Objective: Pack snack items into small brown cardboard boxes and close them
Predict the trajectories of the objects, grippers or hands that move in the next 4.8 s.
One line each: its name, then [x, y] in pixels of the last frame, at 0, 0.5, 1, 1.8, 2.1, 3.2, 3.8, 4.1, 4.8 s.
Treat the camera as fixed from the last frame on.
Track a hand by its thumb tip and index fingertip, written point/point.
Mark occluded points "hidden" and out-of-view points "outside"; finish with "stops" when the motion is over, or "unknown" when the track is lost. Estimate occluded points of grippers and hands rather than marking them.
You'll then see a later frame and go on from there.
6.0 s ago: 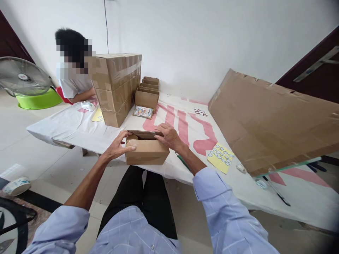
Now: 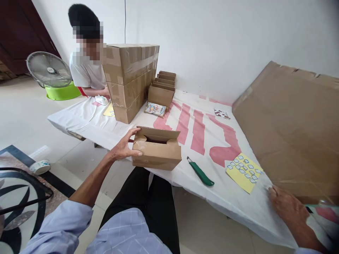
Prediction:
small brown cardboard box: [157, 151] [156, 151] [148, 152] [157, 151] stops
left hand: [143, 153]/[141, 130] [142, 153]/[140, 130] [138, 152]/[136, 130] [142, 153]/[141, 128] [140, 156]/[140, 129] [141, 159]/[143, 147] [141, 157]/[142, 150] stops
right hand: [271, 186]/[263, 188] [275, 187]/[273, 194] [268, 190]/[266, 192] [276, 184]/[275, 183] [214, 150]/[211, 147] [144, 143]/[141, 147] [144, 143]/[142, 147] [144, 144]/[141, 147] [147, 142]/[145, 147]

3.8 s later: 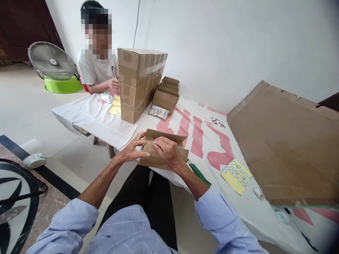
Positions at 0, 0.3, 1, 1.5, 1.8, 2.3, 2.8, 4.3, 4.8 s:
left hand: [150, 156]/[149, 150] [150, 156]/[148, 150] [152, 154]/[148, 150] [152, 152]/[150, 149] [152, 153]/[151, 146] [144, 158]/[151, 139] [157, 157]/[157, 142] [150, 164]/[146, 133] [152, 165]/[150, 135]
right hand: [153, 143]/[151, 147] [154, 144]/[150, 147] [156, 143]/[153, 147] [156, 146]/[153, 150] [166, 139]/[163, 143] [172, 171]/[168, 176] [168, 165]/[165, 167] [172, 159]/[169, 155] [166, 161]/[169, 155]

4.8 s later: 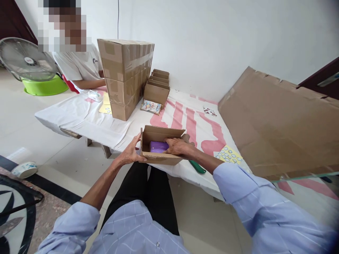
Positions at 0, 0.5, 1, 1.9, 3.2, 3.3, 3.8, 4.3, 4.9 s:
small brown cardboard box: [162, 146] [164, 146] [163, 148] hidden [186, 130] stops
purple soft packet: [158, 147] [158, 146] [158, 146] [203, 146] [161, 134] [160, 130] [155, 130] [152, 131] [170, 112]
right hand: [161, 154]/[164, 147] [161, 146]/[168, 146] [161, 145]/[166, 145] [214, 143]/[216, 141] [179, 142]/[176, 126] [177, 137]/[174, 122] [164, 130]/[163, 123] [160, 130]/[161, 124] [178, 121]/[187, 102]

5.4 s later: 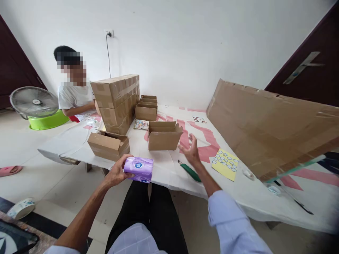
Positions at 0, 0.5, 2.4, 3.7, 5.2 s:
small brown cardboard box: [164, 137] [155, 138] [143, 114] stops
purple soft packet: [139, 169] [152, 163] hidden [139, 128] [141, 127]
left hand: [134, 175]/[133, 159] [146, 165]/[149, 152] unknown
right hand: [177, 145]/[189, 133] [165, 144]/[166, 129] [164, 159]/[162, 152] [194, 177]/[191, 171] [161, 118]/[162, 121]

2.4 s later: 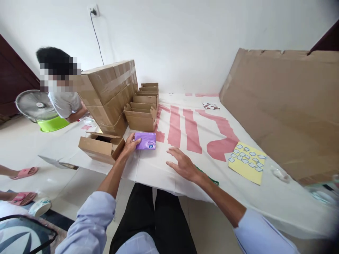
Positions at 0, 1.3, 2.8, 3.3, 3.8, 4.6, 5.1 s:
right hand: [167, 161]/[164, 152] [206, 181]/[201, 173] [162, 111]/[163, 114] [156, 109]/[157, 110] [156, 109]/[155, 110] [157, 108]/[155, 109] [162, 109]/[161, 109]

